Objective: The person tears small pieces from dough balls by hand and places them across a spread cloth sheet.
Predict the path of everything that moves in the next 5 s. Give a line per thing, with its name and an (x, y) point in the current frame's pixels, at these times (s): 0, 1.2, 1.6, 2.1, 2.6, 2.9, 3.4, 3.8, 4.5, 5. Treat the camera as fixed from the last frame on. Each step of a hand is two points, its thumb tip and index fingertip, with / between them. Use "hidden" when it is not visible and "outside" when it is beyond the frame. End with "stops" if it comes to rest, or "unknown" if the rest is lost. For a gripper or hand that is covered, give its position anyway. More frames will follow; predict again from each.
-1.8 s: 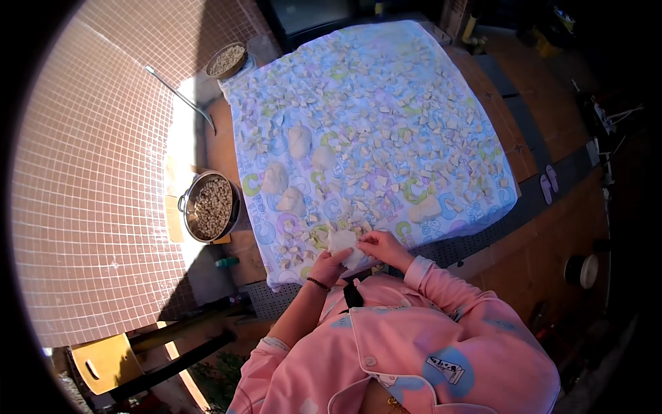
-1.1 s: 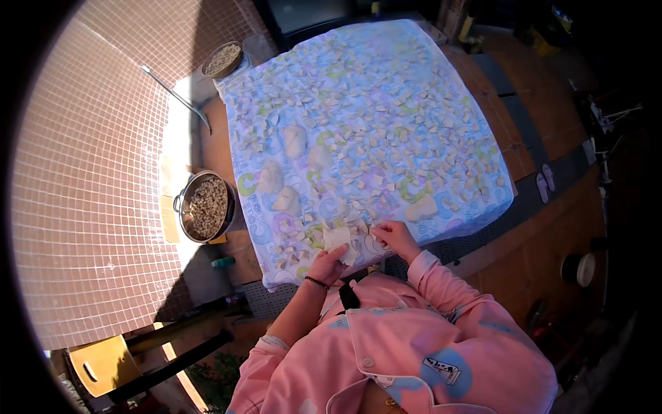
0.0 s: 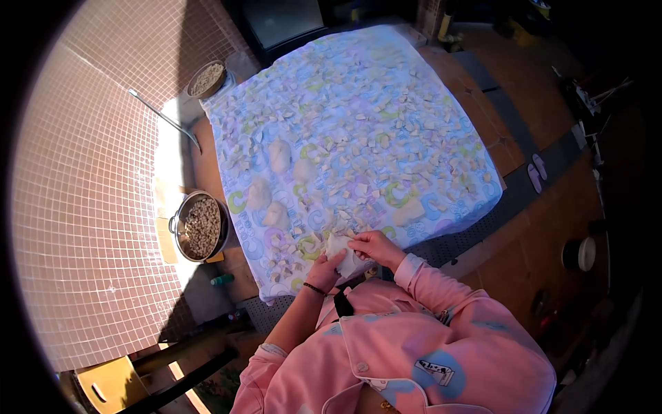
right hand: (351, 243)/(352, 250) (357, 244)/(356, 248) (357, 243)/(355, 246) (372, 234)/(372, 239) (382, 227)/(387, 224) (370, 235)/(370, 236) (369, 233)/(370, 240) (380, 243)/(386, 243) (352, 248)/(352, 252) (368, 236)/(364, 242)

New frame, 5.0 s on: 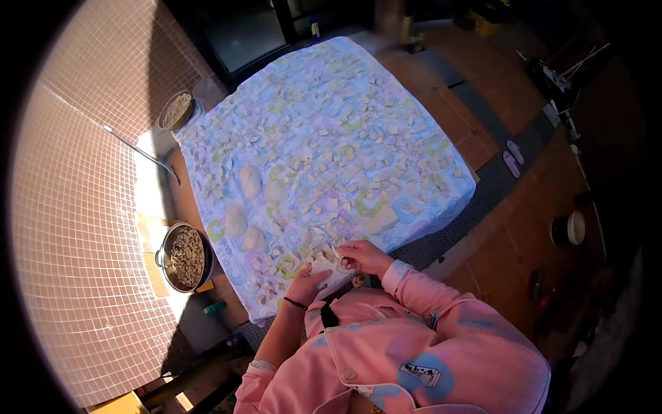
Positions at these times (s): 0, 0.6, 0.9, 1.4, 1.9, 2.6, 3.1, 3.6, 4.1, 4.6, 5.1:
flattened piece of dough: (326, 268) (308, 280) (309, 259) (303, 268) (270, 275) (271, 275) (274, 276) (269, 283) (279, 272) (278, 264) (273, 275)
left hand: (327, 273)/(328, 264) (312, 281)/(309, 275) (314, 261)/(313, 254) (308, 270)/(307, 261) (278, 274)/(276, 267) (275, 279)/(275, 272) (276, 279)/(276, 271) (273, 282)/(273, 276) (280, 273)/(279, 267) (276, 263)/(276, 256) (275, 272)/(274, 265)
right hand: (341, 249)/(339, 256) (403, 217)/(409, 215) (324, 251)/(324, 251) (312, 262)/(313, 265) (290, 243)/(294, 240) (274, 269)/(277, 271) (282, 257)/(285, 262) (290, 232)/(294, 230) (284, 271)/(286, 272) (287, 252)/(288, 255) (302, 226)/(304, 224)

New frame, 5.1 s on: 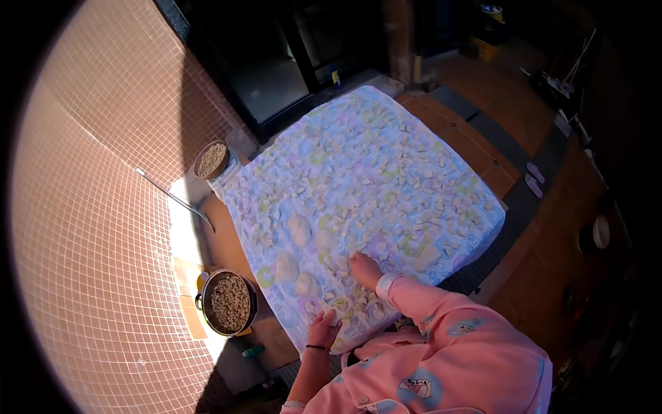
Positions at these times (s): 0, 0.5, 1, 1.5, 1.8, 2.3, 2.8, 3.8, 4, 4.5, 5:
flattened piece of dough: (330, 316) (350, 310) (364, 309) (366, 305) (366, 301) (359, 316) (362, 320) (346, 330) (344, 335) (355, 324) (351, 321)
left hand: (332, 313)/(330, 307) (349, 313)/(345, 306) (362, 306)/(356, 301) (363, 301)/(355, 296) (365, 299)/(362, 295) (359, 311)/(356, 306) (361, 317)/(358, 311) (346, 326)/(344, 322) (346, 332)/(343, 328) (359, 326)/(356, 320) (354, 320)/(353, 315)
right hand: (355, 269)/(356, 267) (356, 307)/(359, 308) (371, 302)/(372, 306) (371, 297)/(370, 300) (376, 295)/(373, 298) (403, 280)/(406, 283) (399, 299)/(399, 295) (374, 316)/(374, 313) (373, 314)/(371, 313) (360, 320)/(364, 320) (399, 288)/(401, 287)

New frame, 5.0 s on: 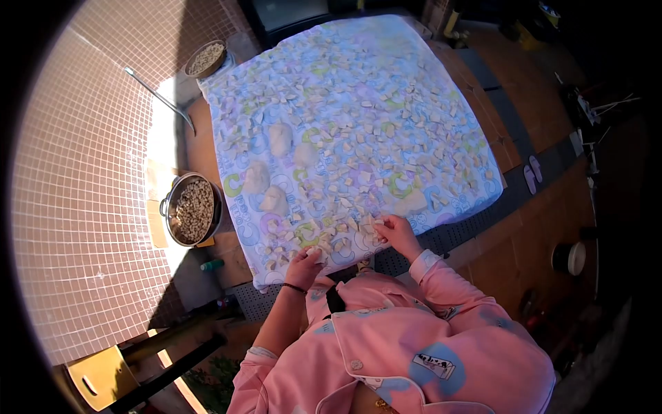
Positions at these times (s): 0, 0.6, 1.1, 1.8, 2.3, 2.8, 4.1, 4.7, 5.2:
flattened piece of dough: (313, 253) (327, 252) (329, 259) (268, 262) (274, 260) (258, 251) (260, 241) hidden hidden
left hand: (318, 252)/(317, 246) (323, 248)/(324, 245) (327, 257)/(329, 251) (267, 260)/(268, 254) (276, 261)/(278, 254) (259, 252)/(261, 245) (263, 245)/(260, 240) (262, 183)/(247, 177) (260, 175)/(246, 181)
right hand: (375, 228)/(377, 228) (364, 239)/(369, 233) (333, 253)/(335, 254) (300, 218)/(302, 211) (279, 258)/(283, 260) (293, 247)/(295, 247) (287, 252)/(287, 247) (306, 251)/(305, 243) (273, 189)/(273, 183)

